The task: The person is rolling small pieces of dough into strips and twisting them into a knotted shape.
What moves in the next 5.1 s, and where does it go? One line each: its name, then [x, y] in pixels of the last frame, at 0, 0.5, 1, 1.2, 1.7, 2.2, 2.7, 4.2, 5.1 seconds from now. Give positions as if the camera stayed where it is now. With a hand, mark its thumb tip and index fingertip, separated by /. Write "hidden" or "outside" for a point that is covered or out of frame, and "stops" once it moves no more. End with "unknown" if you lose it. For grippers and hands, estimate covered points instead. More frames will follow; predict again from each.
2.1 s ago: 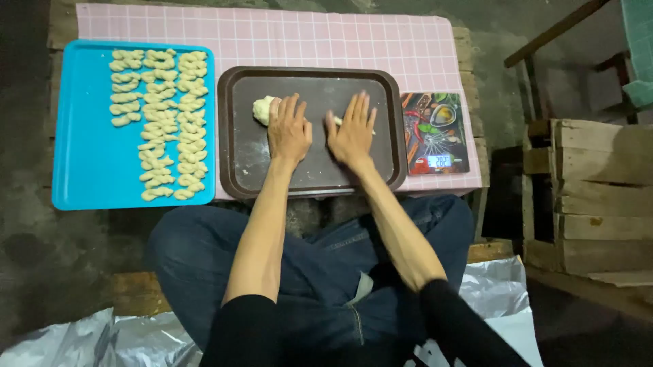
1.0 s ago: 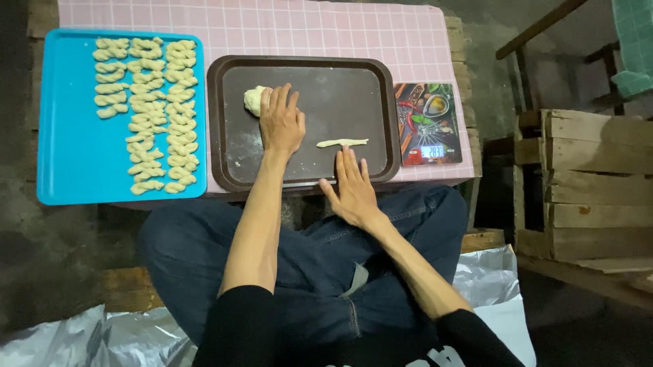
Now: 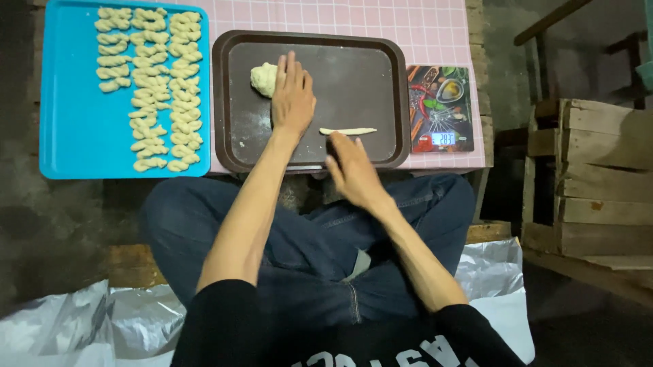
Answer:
thin dough strip: [348, 131] [349, 131] [345, 98] [339, 100] [334, 125] [338, 134] [336, 137] [350, 111] [348, 105]
left hand: [313, 94]/[302, 70] [329, 134]/[329, 124] [321, 90]/[325, 85] [312, 86]/[319, 82] [314, 84]/[330, 90] [321, 87]/[333, 105] [326, 86]/[333, 108] [340, 116]/[343, 112] [343, 104]/[347, 113]
right hand: [329, 164]/[332, 134] [360, 137]/[363, 130] [365, 108]/[357, 99] [366, 104]/[358, 92] [355, 107]/[340, 95] [356, 107]/[342, 110] [362, 107]/[349, 108] [361, 109]/[358, 98] [363, 111]/[363, 104]

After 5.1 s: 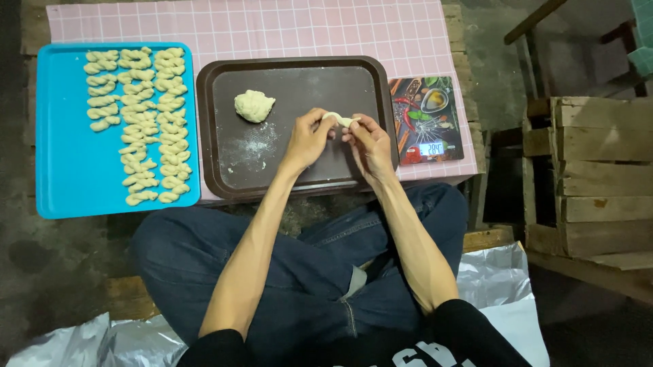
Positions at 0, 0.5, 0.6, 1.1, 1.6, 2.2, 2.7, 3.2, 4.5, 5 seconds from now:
left hand: [334, 119]/[338, 127] [326, 123]/[329, 118] [337, 128]/[335, 121] [333, 124]/[332, 127] [325, 126]/[329, 120] [329, 117]/[334, 118] [333, 131]/[333, 113] [324, 116]/[329, 115] [329, 127]/[334, 143] [333, 120]/[338, 137]

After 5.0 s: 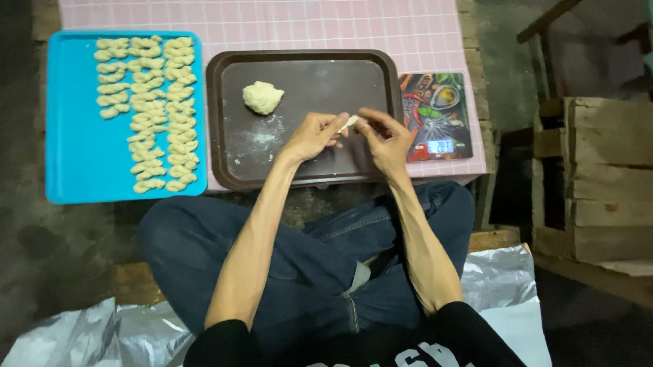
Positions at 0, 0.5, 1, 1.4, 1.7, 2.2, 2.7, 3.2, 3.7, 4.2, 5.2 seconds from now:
thin dough strip: [348, 123] [245, 79] [116, 107] [117, 111] [119, 108] [122, 113] [123, 116] [131, 104] stops
large dough ball: [262, 98] [262, 98] [262, 98] [262, 98] [262, 98] [262, 98] [262, 98] [262, 98] [273, 80] [343, 124] [339, 106]
left hand: [345, 115]/[350, 133] [244, 80]/[245, 80] [117, 108]/[115, 106] [132, 118]/[119, 105] [134, 107]/[125, 107] [116, 111]/[103, 107] [114, 118]/[101, 105] [261, 86]/[251, 67] [272, 98]/[258, 68] [340, 146]/[347, 116] [351, 108]/[354, 103]
right hand: [358, 124]/[362, 111] [366, 113]/[367, 97] [356, 120]/[354, 107] [351, 121]/[348, 108] [350, 123]/[347, 112] [352, 133]/[350, 120] [352, 136]/[350, 123] [350, 133]/[348, 124] [357, 132]/[354, 121] [341, 137]/[341, 120] [370, 112]/[362, 109]

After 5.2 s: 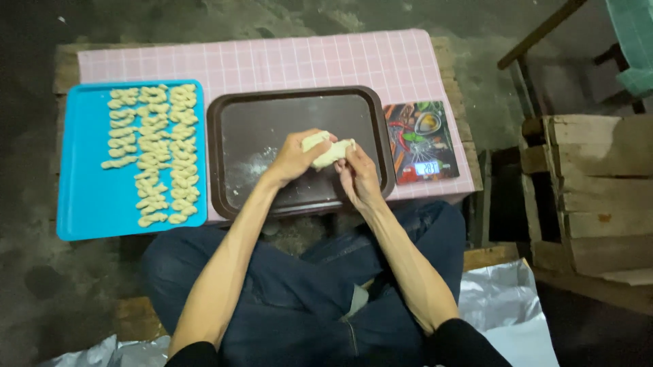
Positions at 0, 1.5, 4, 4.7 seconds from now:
large dough ball: [317, 145] hidden [265, 108] [248, 117]
small dough piece: [340, 150] [435, 128] hidden [447, 150]
left hand: [331, 144]/[333, 138] [283, 125]/[274, 126] [254, 100]/[247, 110] [331, 111]/[334, 117]
right hand: [349, 146]/[341, 143] [439, 129]/[435, 124] [532, 216]/[537, 215] [431, 161]/[438, 158]

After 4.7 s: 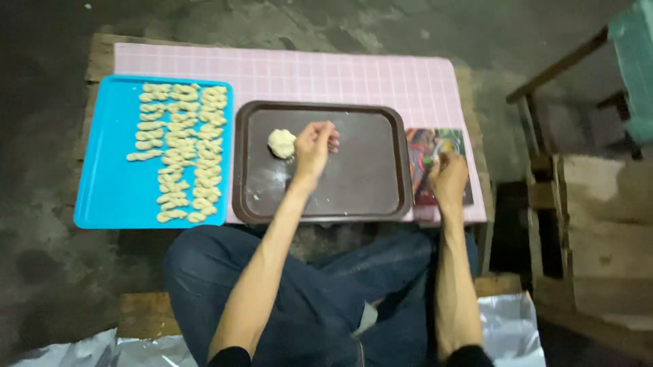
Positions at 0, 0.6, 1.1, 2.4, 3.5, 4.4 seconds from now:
small dough piece: [445, 149] [389, 156] [335, 163] [317, 170] [318, 175] [308, 156]
left hand: [330, 125]/[333, 130] [337, 160]/[354, 143] [328, 164]/[332, 141] [309, 147]/[329, 132] [279, 150]/[273, 144] [270, 155]/[266, 141]
right hand: [431, 160]/[437, 157] [383, 151]/[366, 131] [344, 152]/[351, 129] [325, 171]/[322, 149] [321, 176]/[318, 170] [290, 163]/[304, 137]

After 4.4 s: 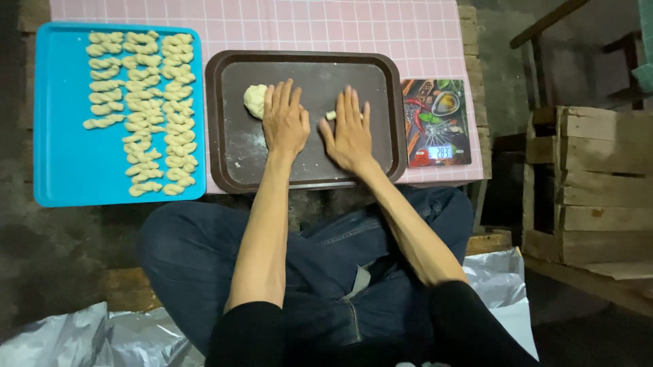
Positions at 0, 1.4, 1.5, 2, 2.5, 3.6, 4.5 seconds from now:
small dough piece: [342, 116] [350, 136] [350, 138] [351, 106] [348, 121] [349, 104] [351, 114]
right hand: [321, 120]/[341, 95] [333, 163]/[354, 132] [334, 172]/[352, 139] [314, 91]/[335, 65] [318, 126]/[335, 100] [316, 101]/[343, 78] [327, 116]/[350, 91]

